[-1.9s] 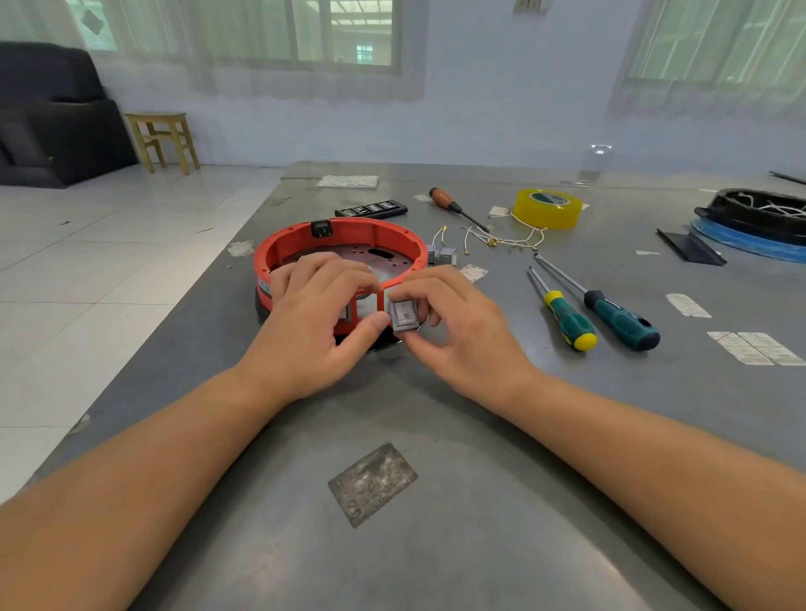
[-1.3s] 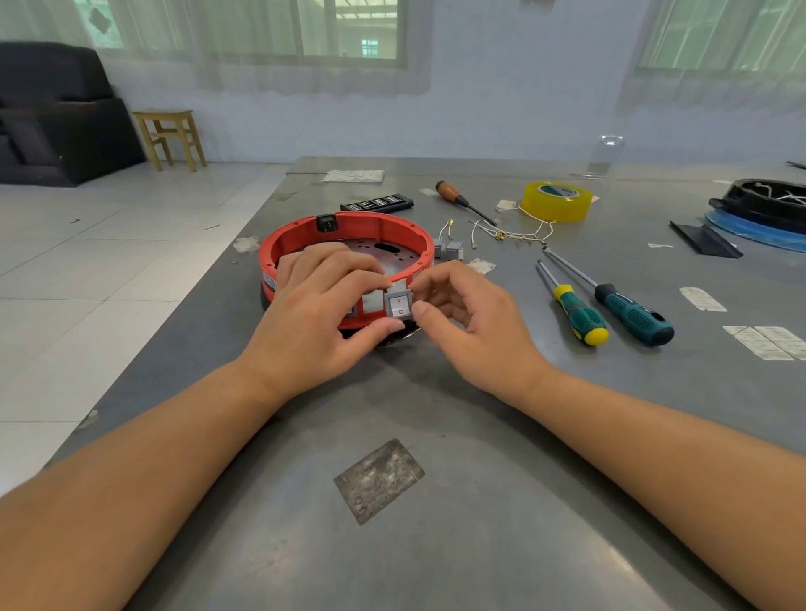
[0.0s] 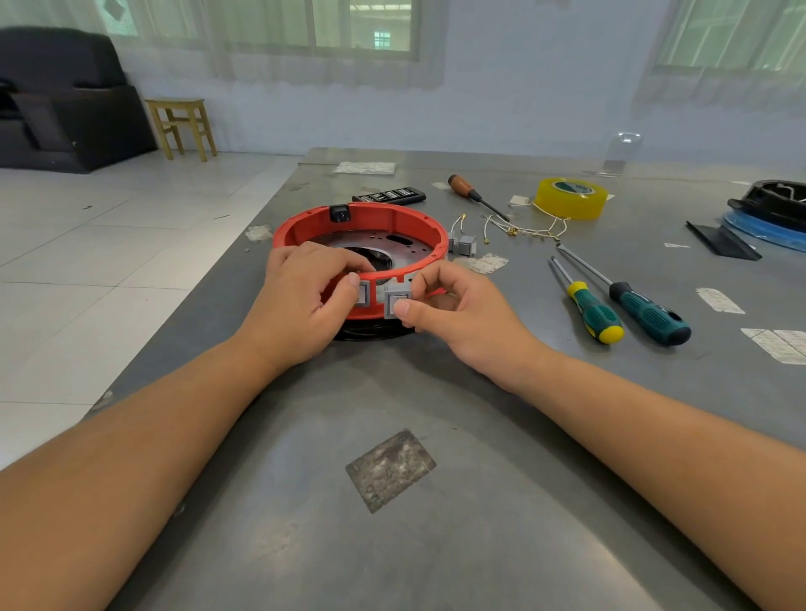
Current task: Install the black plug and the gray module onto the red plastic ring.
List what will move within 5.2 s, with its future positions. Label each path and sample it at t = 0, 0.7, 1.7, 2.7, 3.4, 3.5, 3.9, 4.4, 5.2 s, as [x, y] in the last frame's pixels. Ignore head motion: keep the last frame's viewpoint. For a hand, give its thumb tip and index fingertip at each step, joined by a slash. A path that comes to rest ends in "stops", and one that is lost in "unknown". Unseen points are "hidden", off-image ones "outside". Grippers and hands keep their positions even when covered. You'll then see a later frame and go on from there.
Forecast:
red plastic ring: [360, 259] [361, 260] [376, 267] [384, 269] [384, 269] [382, 268] [371, 266] [362, 258] [361, 255]
gray switch module: [395, 299] [389, 298] [393, 305] [391, 306] [391, 305] [378, 294] stops
gray switch module: [466, 246] [466, 246] hidden hidden hidden hidden hidden [470, 246] [464, 269]
left hand: [350, 274]/[369, 269] [353, 273]/[374, 269] [377, 303]/[374, 286] [376, 302]/[354, 277] [372, 297]/[353, 277] [373, 295]/[358, 276] [395, 295]/[388, 280] [380, 284]/[378, 273] [387, 295]/[379, 271]
right hand: [399, 309]/[415, 303] [391, 302]/[406, 298] [412, 301]/[409, 274] [407, 298]/[411, 280] [410, 297]/[413, 270] [428, 282]/[431, 242] [462, 257]/[455, 237] [464, 260]/[478, 227] [463, 283]/[469, 255]

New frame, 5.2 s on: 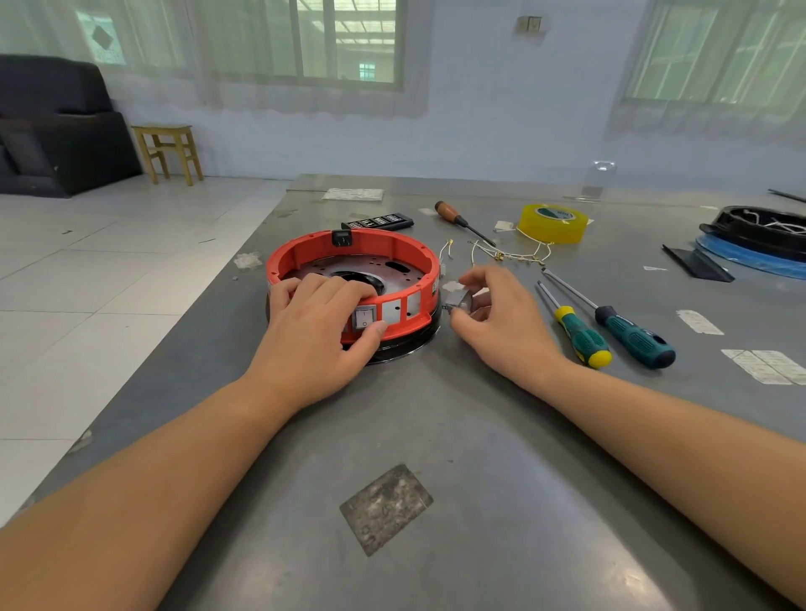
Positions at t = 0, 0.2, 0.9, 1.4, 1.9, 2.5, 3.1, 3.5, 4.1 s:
red plastic ring: [353, 285] [359, 289] [365, 291] [364, 292] [363, 293] [363, 293] [366, 295] [373, 297] [375, 298]
gray switch module: [455, 296] [444, 317] [414, 332] [410, 327] [403, 326] [401, 325] [398, 325] [396, 330] [395, 331]
left hand: [379, 324]/[371, 299] [381, 330]/[374, 303] [410, 346]/[397, 311] [404, 338]/[394, 311] [370, 318]/[371, 296] [381, 324]/[376, 302] [389, 324]/[380, 306] [388, 328]/[381, 312] [393, 326]/[383, 312]
right hand: [453, 309]/[459, 282] [439, 332]/[438, 295] [422, 342]/[415, 302] [418, 339]/[410, 303] [420, 342]/[415, 315] [415, 337]/[411, 312] [400, 340]/[409, 283] [407, 326]/[405, 305] [404, 324]/[424, 308]

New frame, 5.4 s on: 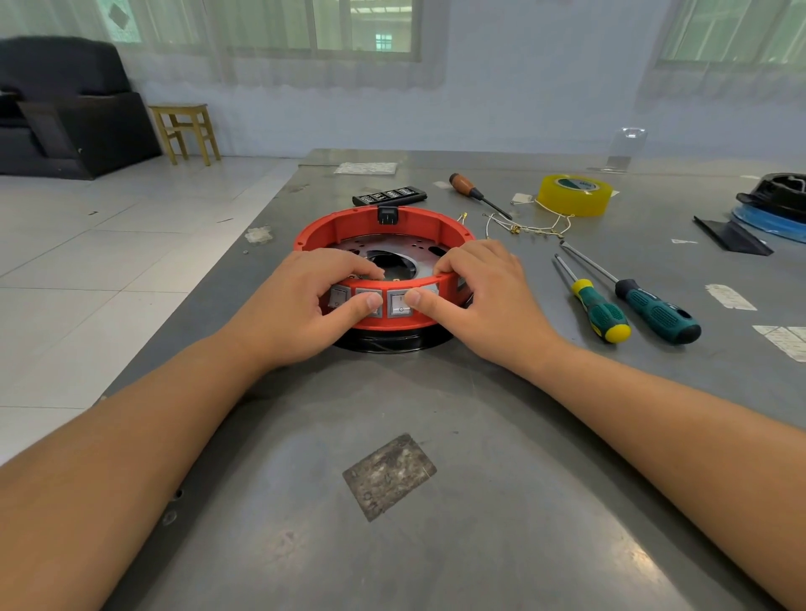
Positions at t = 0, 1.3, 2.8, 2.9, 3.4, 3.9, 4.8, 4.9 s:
red plastic ring: [384, 270] [389, 270] [343, 260] [343, 260] [343, 258] [345, 259] [370, 261] [371, 261]
gray switch module: [402, 302] [366, 300] stops
gray switch module: hidden hidden [446, 239] [446, 239] [450, 238] [455, 267] [422, 310] [420, 311]
left hand: [374, 291]/[381, 274] [369, 287]/[359, 289] [375, 275]/[365, 280] [369, 279]/[367, 275] [339, 284]/[364, 266] [346, 283]/[363, 263] [416, 307]/[410, 289] [415, 308]/[407, 292]
right hand: [414, 287]/[437, 282] [411, 290]/[447, 287] [462, 282]/[468, 263] [458, 266]/[467, 247] [443, 246]/[456, 232] [450, 271]/[462, 257] [421, 318]/[418, 287] [419, 318]/[418, 288]

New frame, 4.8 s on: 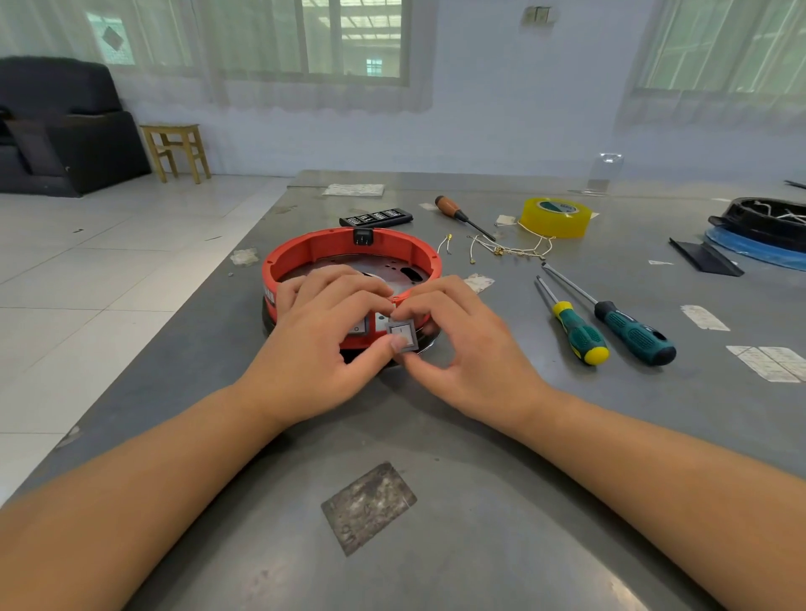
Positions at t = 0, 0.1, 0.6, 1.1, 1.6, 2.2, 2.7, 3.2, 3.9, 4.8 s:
red plastic ring: [353, 287] [353, 287] [352, 287] [353, 287] [351, 288] [350, 288] [351, 289] [352, 290] [366, 296] [367, 295]
gray switch module: [403, 335] [401, 337] [401, 333] [392, 322] [393, 320] [388, 319] [388, 321] [388, 321] [379, 332] [379, 331]
left hand: [398, 333]/[393, 314] [397, 333]/[389, 317] [395, 332]/[386, 325] [385, 332]/[376, 319] [387, 331]/[377, 317] [386, 330]/[373, 299] [382, 322]/[372, 294] [377, 317]/[371, 302] [371, 325]/[369, 309] [372, 319]/[378, 307]
right hand: [403, 343]/[400, 312] [401, 343]/[400, 313] [397, 342]/[401, 317] [404, 333]/[399, 308] [402, 333]/[410, 323] [398, 335]/[407, 322] [396, 325]/[403, 315] [394, 316]/[401, 276] [387, 325]/[399, 311] [383, 321]/[402, 313]

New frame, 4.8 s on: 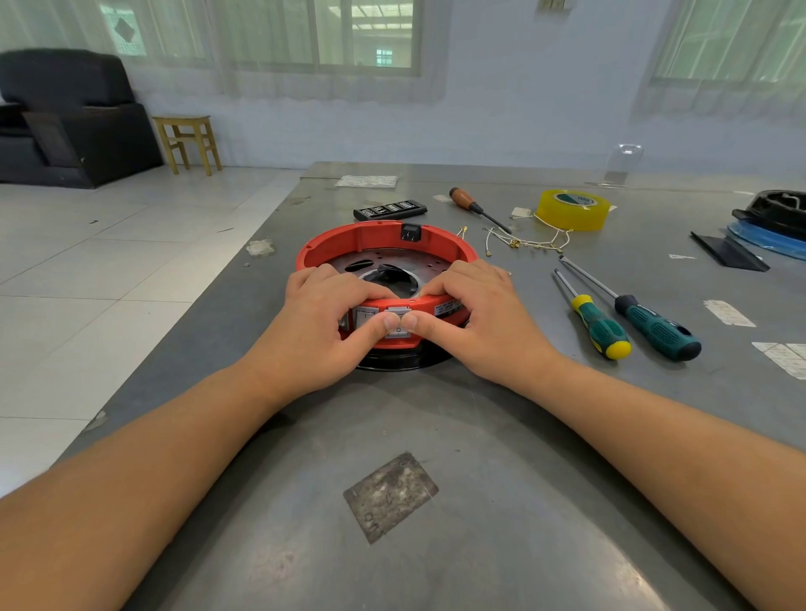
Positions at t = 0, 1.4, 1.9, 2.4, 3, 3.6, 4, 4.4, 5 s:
gray switch module: [399, 321] [456, 317] stops
left hand: [393, 310]/[397, 298] [365, 304]/[373, 287] [383, 312]/[367, 311] [362, 308]/[360, 302] [394, 312]/[358, 322] [369, 313]/[369, 291] [388, 294]/[382, 315] [345, 274]/[358, 287] [310, 253]/[324, 293]
right hand: [403, 312]/[420, 304] [418, 310]/[441, 311] [419, 307]/[458, 318] [446, 301]/[447, 306] [430, 309]/[450, 316] [424, 343]/[433, 275] [444, 341]/[430, 287] [397, 368]/[394, 302] [467, 277]/[464, 269]

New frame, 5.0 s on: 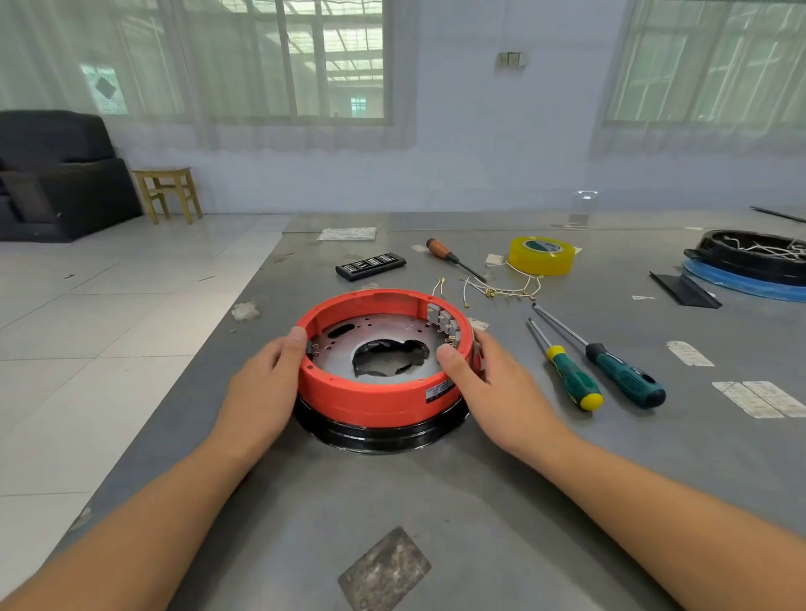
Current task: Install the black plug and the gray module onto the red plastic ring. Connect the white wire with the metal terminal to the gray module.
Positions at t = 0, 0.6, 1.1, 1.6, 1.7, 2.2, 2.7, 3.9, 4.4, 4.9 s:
red plastic ring: [384, 360] [398, 329] [380, 273] [382, 314] [381, 326] [369, 359] [341, 357] [331, 338] [342, 356] [360, 377]
short white wire with metal terminals: [437, 286] [437, 286] [437, 286] [437, 286] [437, 286] [437, 286] [437, 286] [420, 287] [418, 281] [348, 330]
left hand: [296, 326]/[311, 362] [333, 331]/[346, 357] [345, 372]/[335, 330] [348, 338]/[275, 295] [347, 336]/[282, 285] [387, 386]/[372, 380] [359, 384]/[341, 381] [350, 359]/[338, 368] [366, 374]/[351, 389] [367, 332]/[375, 335]
right hand: [445, 347]/[443, 332] [489, 323]/[490, 275] [433, 355]/[453, 298] [452, 335]/[443, 329] [452, 333]/[443, 349] [444, 327]/[438, 366] [458, 352]/[454, 362] [436, 293]/[437, 300] [442, 310]/[438, 316] [399, 350]/[393, 356]

